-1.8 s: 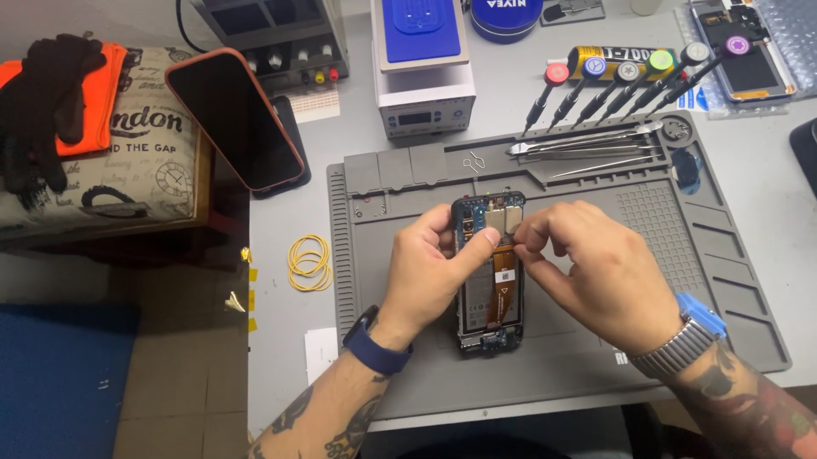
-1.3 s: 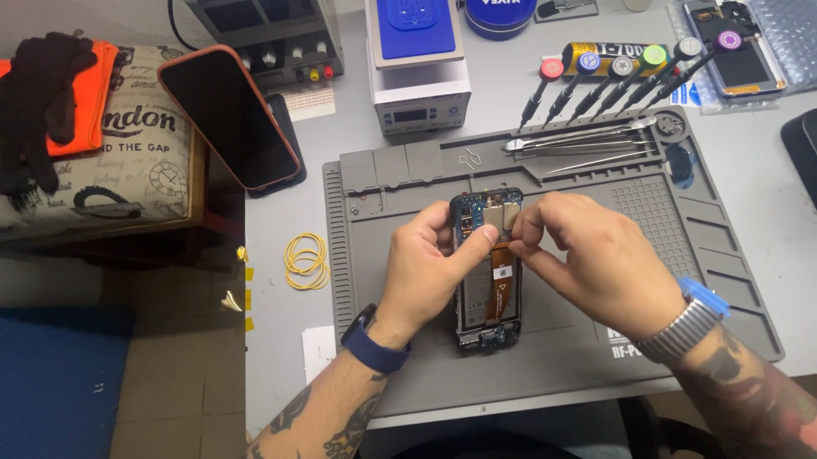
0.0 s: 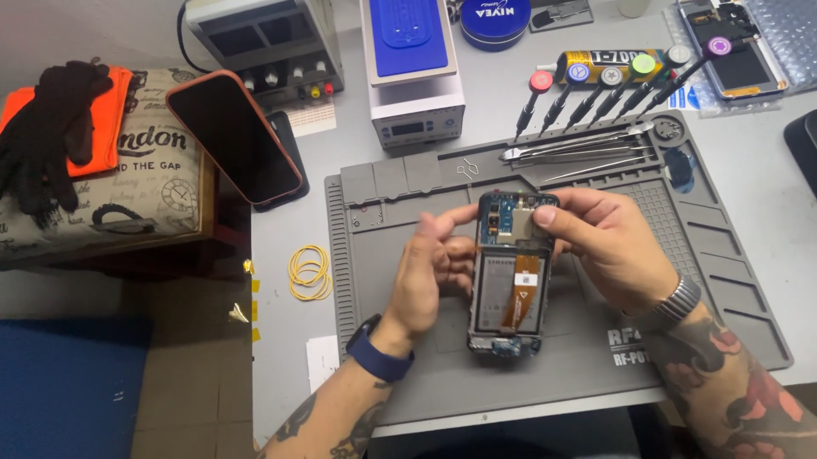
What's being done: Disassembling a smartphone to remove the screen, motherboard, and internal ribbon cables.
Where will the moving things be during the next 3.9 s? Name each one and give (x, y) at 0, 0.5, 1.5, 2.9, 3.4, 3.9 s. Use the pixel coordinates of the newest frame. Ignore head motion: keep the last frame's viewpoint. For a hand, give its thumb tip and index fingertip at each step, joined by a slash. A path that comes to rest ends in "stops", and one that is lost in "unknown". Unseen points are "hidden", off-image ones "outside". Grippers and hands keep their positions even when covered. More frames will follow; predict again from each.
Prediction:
smartphone frame with battery: (512, 277) (510, 290) stops
blue motherboard with metal shields: (516, 219) (503, 234) stops
left hand: (419, 217)/(482, 208) (498, 251)/(500, 260) (493, 247)/(498, 260) (495, 247)/(499, 257) (495, 250)/(495, 264) (495, 250)/(495, 264)
right hand: (537, 209)/(524, 208) (531, 243)/(553, 228) (516, 261)/(522, 264) (532, 263)/(551, 268) (530, 263)/(546, 267) (530, 261)/(540, 265)

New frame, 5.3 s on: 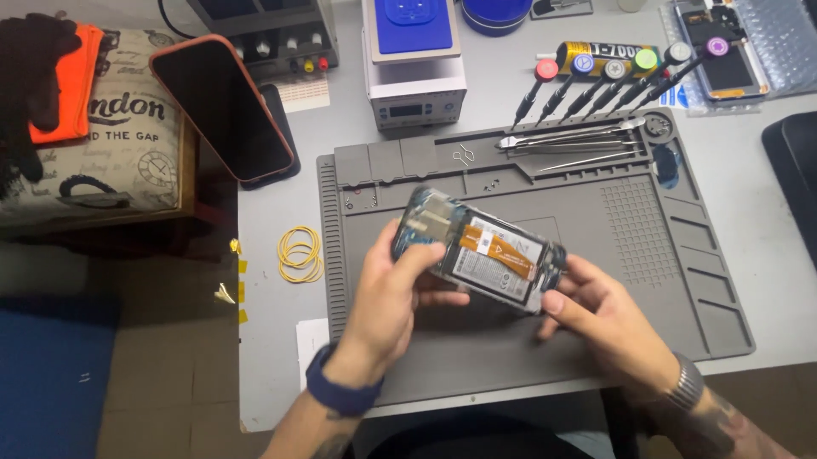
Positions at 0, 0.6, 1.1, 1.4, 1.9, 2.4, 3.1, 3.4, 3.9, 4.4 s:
smartphone frame with battery: (480, 251) (496, 364) (492, 312) (491, 313) (493, 324) (496, 327) (499, 287) (508, 265) (443, 255) (441, 236)
blue motherboard with metal shields: (428, 226) (499, 429) (502, 362) (499, 357) (498, 360) (501, 362) (473, 342) (462, 280) (407, 207) (429, 185)
small charging board with thin cable: (549, 270) (485, 291) (476, 257) (462, 257) hidden hidden (511, 227) (570, 229) (502, 307) (466, 300)
left hand: (439, 247)/(440, 225) (446, 314)/(452, 286) (466, 312)/(468, 253) (468, 309)/(468, 248) (474, 316)/(472, 250) (479, 319)/(475, 251) (469, 280)/(461, 235) (380, 319)/(444, 253) (443, 237)/(458, 211) (371, 189)/(466, 195)
right hand: (542, 299)/(525, 260) (496, 330)/(465, 290) (492, 289)/(485, 234) (475, 279)/(501, 285) (481, 279)/(497, 292) (487, 279)/(507, 297) (538, 263)/(540, 232) (560, 265)/(545, 236) (471, 321)/(464, 271) (472, 324)/(470, 288)

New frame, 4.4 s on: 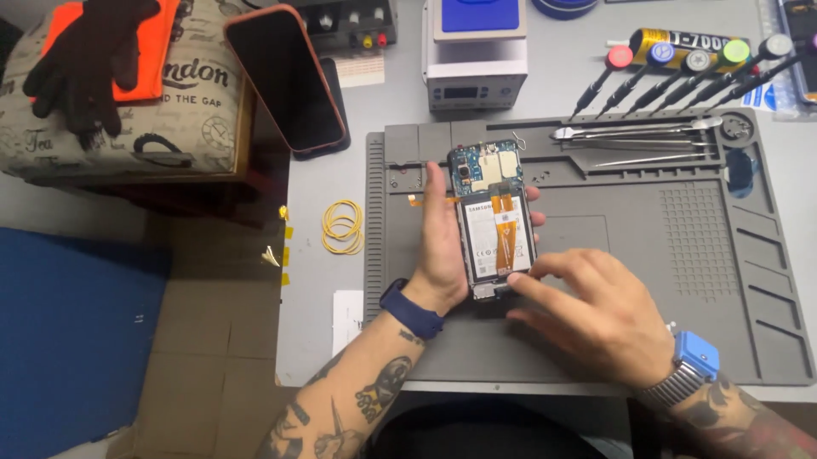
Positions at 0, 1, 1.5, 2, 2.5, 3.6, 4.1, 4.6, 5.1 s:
smartphone frame with battery: (493, 222) (494, 229) (499, 234) (509, 242) (509, 244) (516, 251) stops
blue motherboard with metal shields: (486, 170) (489, 174) (499, 181) (514, 186) (514, 188) (522, 200) stops
small charging board with thin cable: (514, 288) (565, 284) (561, 300) (554, 293) stops
left hand: (427, 167)/(524, 183) (438, 173)/(524, 181) (471, 182)/(532, 195) (512, 213)/(548, 221) (522, 205)/(553, 216) (493, 199)/(549, 218) (486, 199)/(552, 209) stops
right hand: (513, 313)/(516, 277) (565, 287)/(562, 266) (584, 304)/(562, 285) (555, 222)/(552, 206) (551, 221)/(549, 222) (558, 197)/(564, 204) (551, 197)/(565, 204) (549, 208)/(578, 210) (553, 209)/(549, 184)

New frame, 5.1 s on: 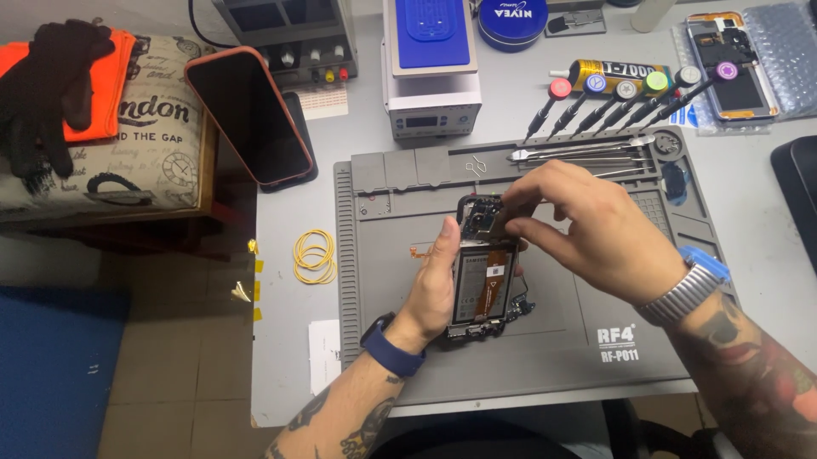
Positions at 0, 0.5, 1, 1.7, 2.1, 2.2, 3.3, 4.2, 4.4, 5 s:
smartphone frame with battery: (483, 270) (484, 270) (482, 267) (477, 270) (479, 269) (477, 266) (477, 256) (512, 226) (500, 234) (479, 259)
blue motherboard with metal shields: (488, 221) (510, 221) (660, 237) (658, 215) (640, 217) stops
small charging board with thin cable: (521, 307) (521, 307) (549, 301) (655, 295) (665, 304) stops
left hand: (448, 219)/(517, 229) (448, 220)/(518, 230) (441, 219)/(519, 244) (430, 223)/(513, 249) (431, 223)/(513, 247) (429, 222)/(511, 245) (420, 214)/(517, 236) (489, 239)/(461, 218) (515, 251)/(479, 212) (428, 216)/(531, 231)
right hand: (512, 226)/(506, 204) (524, 238)/(525, 212) (669, 263)/(677, 235) (668, 207)/(667, 186) (645, 219)/(661, 201) (647, 236)/(667, 223) (505, 294)/(526, 278) (520, 252)/(524, 240) (513, 270)/(520, 251) (478, 300)/(493, 261)

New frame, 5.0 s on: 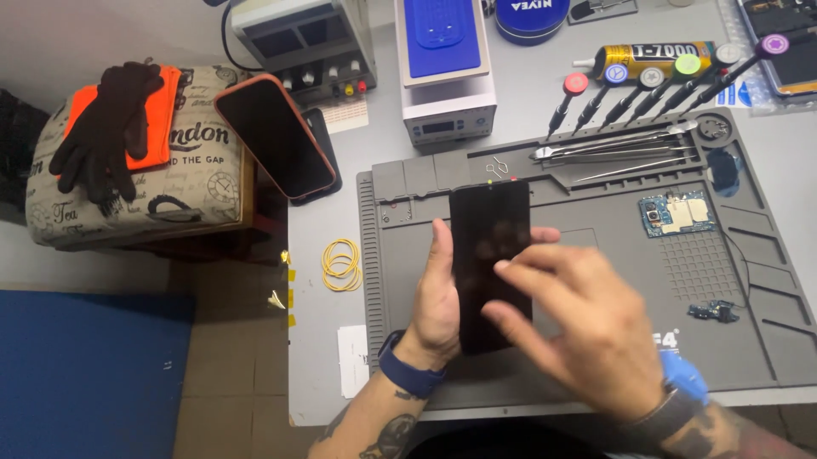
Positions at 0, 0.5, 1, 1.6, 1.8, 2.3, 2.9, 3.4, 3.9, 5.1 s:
smartphone frame with battery: (492, 265) (511, 287) (504, 289) (501, 291) (501, 289) (484, 264) (476, 255) (456, 258) (439, 260) (414, 263)
phone screen with orange ribbon cable: (493, 265) (513, 286) (508, 287) (506, 289) (511, 290) (502, 270) (498, 255) (597, 260) (557, 264) (622, 250)
left hand: (438, 223)/(545, 234) (465, 252)/(556, 231) (465, 259)/(539, 231) (479, 259)/(530, 246) (482, 259)/(532, 243) (485, 269)/(508, 215) (486, 276)/(483, 215) (451, 252)/(459, 212) (469, 265)/(423, 210) (466, 271)/(394, 216)
right hand: (491, 306)/(505, 267) (576, 216)/(565, 191) (564, 234)/(557, 203) (559, 239)/(547, 213) (565, 240)/(556, 218) (537, 285)/(563, 217) (491, 327)/(517, 264) (534, 334)/(600, 245) (533, 335)/(565, 256) (587, 329)/(626, 244)

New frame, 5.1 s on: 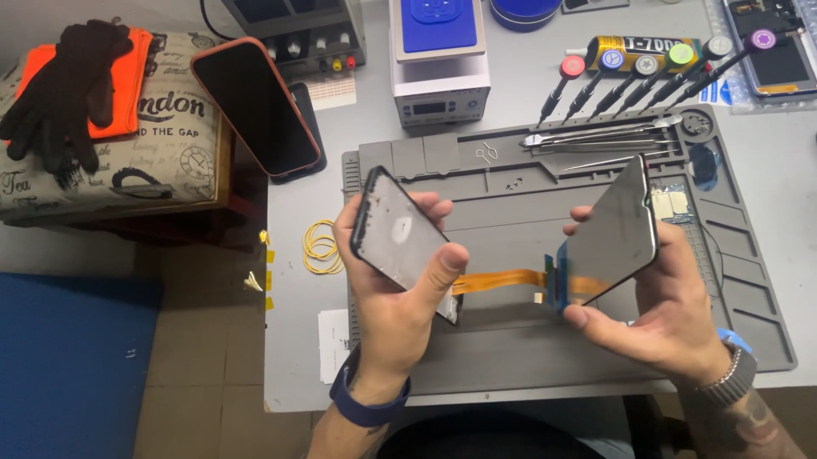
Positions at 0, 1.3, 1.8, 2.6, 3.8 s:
smartphone frame with battery: (403, 242) (305, 320) (312, 320) (409, 327) (490, 343)
phone screen with orange ribbon cable: (610, 237) (473, 246) (468, 234) (485, 231) (485, 231)
left hand: (458, 251)/(383, 194) (302, 326)/(310, 270) (310, 324)/(320, 271) (336, 403)/(338, 271) (421, 310)/(419, 261)
right hand: (572, 315)/(614, 231) (490, 244)/(482, 210) (491, 258)/(488, 246) (461, 378)/(453, 318) (549, 377)/(533, 331)

